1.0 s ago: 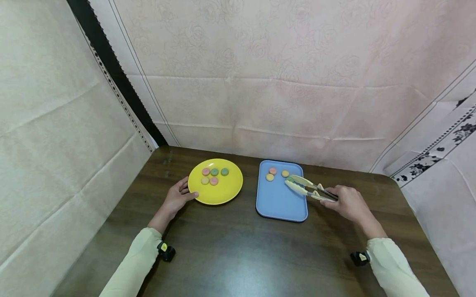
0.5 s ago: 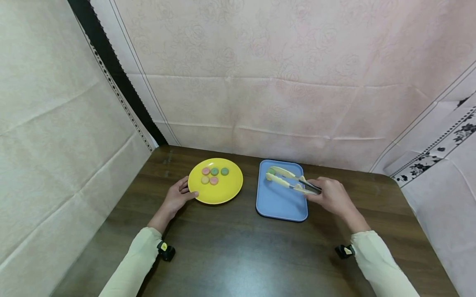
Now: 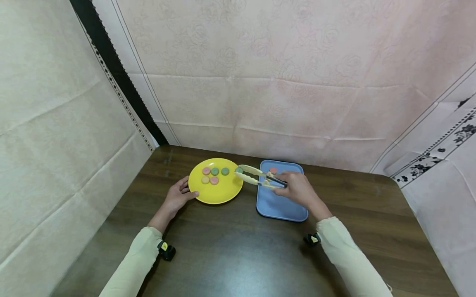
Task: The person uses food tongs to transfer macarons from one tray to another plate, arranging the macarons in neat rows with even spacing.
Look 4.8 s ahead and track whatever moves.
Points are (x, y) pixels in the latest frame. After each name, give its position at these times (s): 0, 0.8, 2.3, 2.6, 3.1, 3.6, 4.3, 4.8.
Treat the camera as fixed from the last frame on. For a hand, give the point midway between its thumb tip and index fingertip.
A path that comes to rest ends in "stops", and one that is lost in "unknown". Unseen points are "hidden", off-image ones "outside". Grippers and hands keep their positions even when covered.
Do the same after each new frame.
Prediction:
cream-tipped metal food tongs: (263, 178) (248, 185) (310, 181) (310, 183) (309, 182) (305, 178) (254, 175) (234, 186)
green macaron: (239, 170) (226, 178) stops
yellow macaron: (286, 173) (286, 173) (286, 173) (286, 173) (287, 173) (281, 166) (227, 168) (208, 181)
right hand: (271, 184) (254, 189) (318, 188) (318, 189) (316, 189) (313, 185) (262, 180) (240, 189)

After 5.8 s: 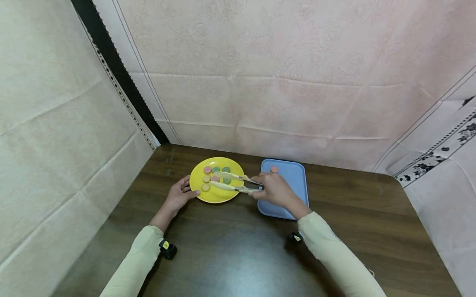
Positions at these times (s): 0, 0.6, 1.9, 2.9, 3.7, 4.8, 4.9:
cream-tipped metal food tongs: (241, 184) (287, 181) (295, 184) (276, 178) (245, 187) (263, 180) (271, 178)
yellow macaron: (272, 176) (272, 176) (272, 176) (249, 168) (219, 182) (215, 188) (215, 188)
right hand: (248, 188) (294, 185) (303, 190) (283, 183) (253, 191) (271, 186) (278, 183)

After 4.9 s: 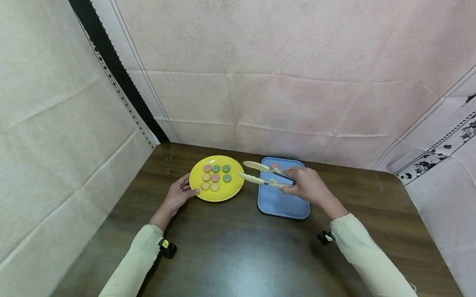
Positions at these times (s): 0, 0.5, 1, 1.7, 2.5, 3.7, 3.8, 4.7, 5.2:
cream-tipped metal food tongs: (271, 177) (301, 173) (301, 174) (299, 172) (282, 173) (252, 185) (252, 185) (292, 175) (336, 178)
pink macaron: (274, 166) (274, 166) (274, 166) (275, 166) (253, 168) (227, 186) stops
right hand: (279, 182) (308, 178) (308, 179) (307, 177) (290, 176) (259, 186) (259, 187) (300, 181) (341, 187)

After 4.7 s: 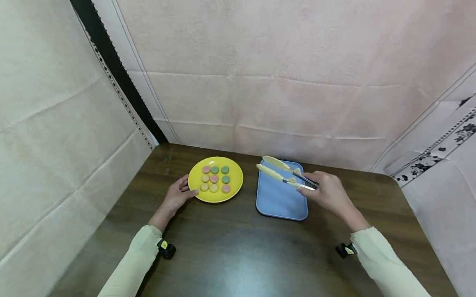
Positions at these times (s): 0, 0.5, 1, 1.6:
cream-tipped metal food tongs: (291, 176) (334, 179) (349, 189) (344, 196)
right hand: (299, 182) (339, 188) (354, 196) (347, 205)

